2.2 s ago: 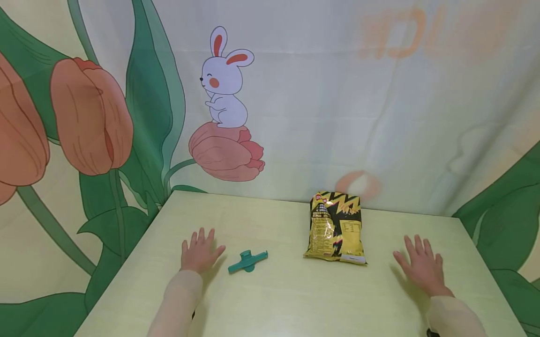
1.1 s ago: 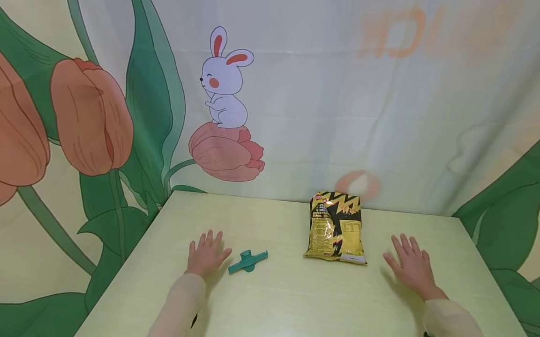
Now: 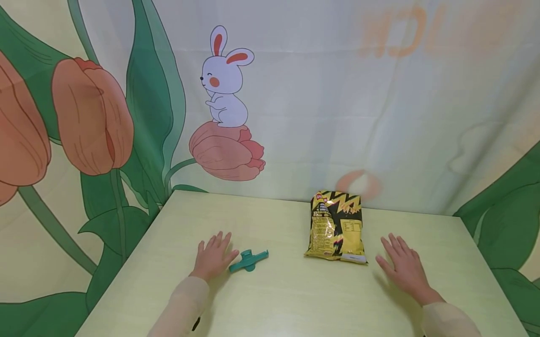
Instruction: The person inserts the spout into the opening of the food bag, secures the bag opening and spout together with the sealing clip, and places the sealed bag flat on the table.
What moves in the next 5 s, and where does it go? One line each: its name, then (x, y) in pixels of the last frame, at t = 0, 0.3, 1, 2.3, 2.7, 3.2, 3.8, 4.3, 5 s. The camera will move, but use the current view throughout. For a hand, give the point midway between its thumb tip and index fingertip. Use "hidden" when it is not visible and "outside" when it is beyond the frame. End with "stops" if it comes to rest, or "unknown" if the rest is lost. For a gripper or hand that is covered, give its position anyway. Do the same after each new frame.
left hand: (233, 234) (235, 235) (239, 239) (246, 240) (246, 239) (246, 240) (247, 242) (248, 244) (253, 246)
right hand: (361, 239) (359, 241) (354, 244) (343, 250) (341, 251) (338, 253) (333, 255) (333, 255) (331, 260)

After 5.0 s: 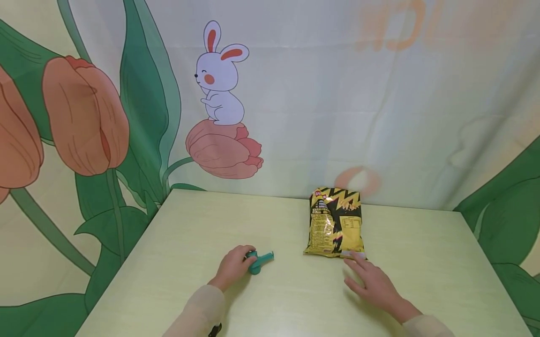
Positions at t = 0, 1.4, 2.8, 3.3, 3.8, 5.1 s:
teal sealing clip with spout: (254, 262) (264, 268) (271, 275) (275, 278) (278, 280) (283, 284)
left hand: (252, 244) (262, 250) (269, 256) (272, 258) (277, 260) (280, 263)
right hand: (330, 258) (320, 264) (309, 268) (307, 270) (306, 269) (299, 271)

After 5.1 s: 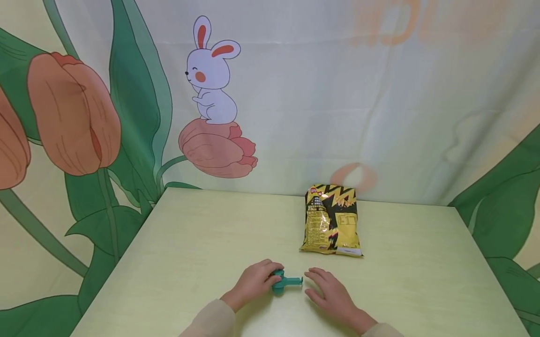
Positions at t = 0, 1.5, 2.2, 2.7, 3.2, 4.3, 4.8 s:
right hand: (295, 269) (296, 269) (294, 269) (293, 270) (292, 271) (286, 277) (281, 283)

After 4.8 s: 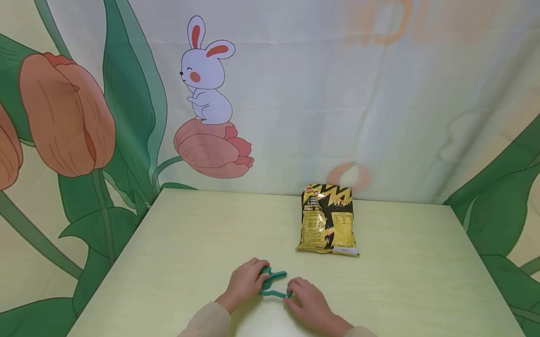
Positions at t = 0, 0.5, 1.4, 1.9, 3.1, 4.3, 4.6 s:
right hand: (278, 283) (273, 283) (273, 276) (273, 272) (277, 263) stops

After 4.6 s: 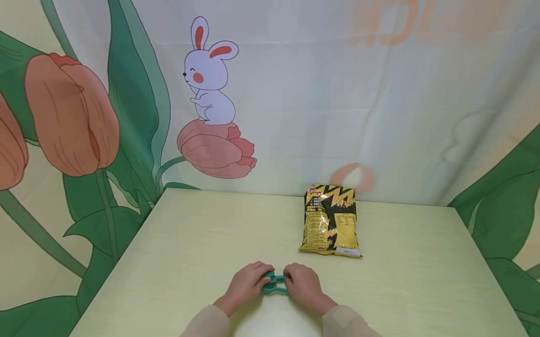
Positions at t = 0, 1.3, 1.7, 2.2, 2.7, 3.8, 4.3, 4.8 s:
left hand: (266, 262) (266, 259) (265, 258) (266, 257) (264, 254) (263, 246) stops
right hand: (277, 266) (278, 265) (282, 263) (286, 260) (292, 253) (307, 231) (313, 225) (318, 222)

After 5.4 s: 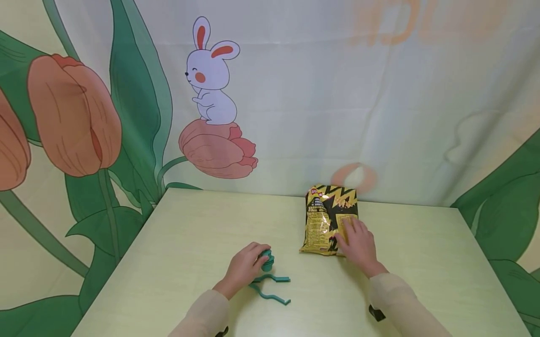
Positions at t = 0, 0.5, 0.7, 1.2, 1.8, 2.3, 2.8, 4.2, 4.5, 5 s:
right hand: (326, 219) (331, 218) (333, 217) (335, 216) (333, 217) (332, 219) (334, 219) (338, 219) stops

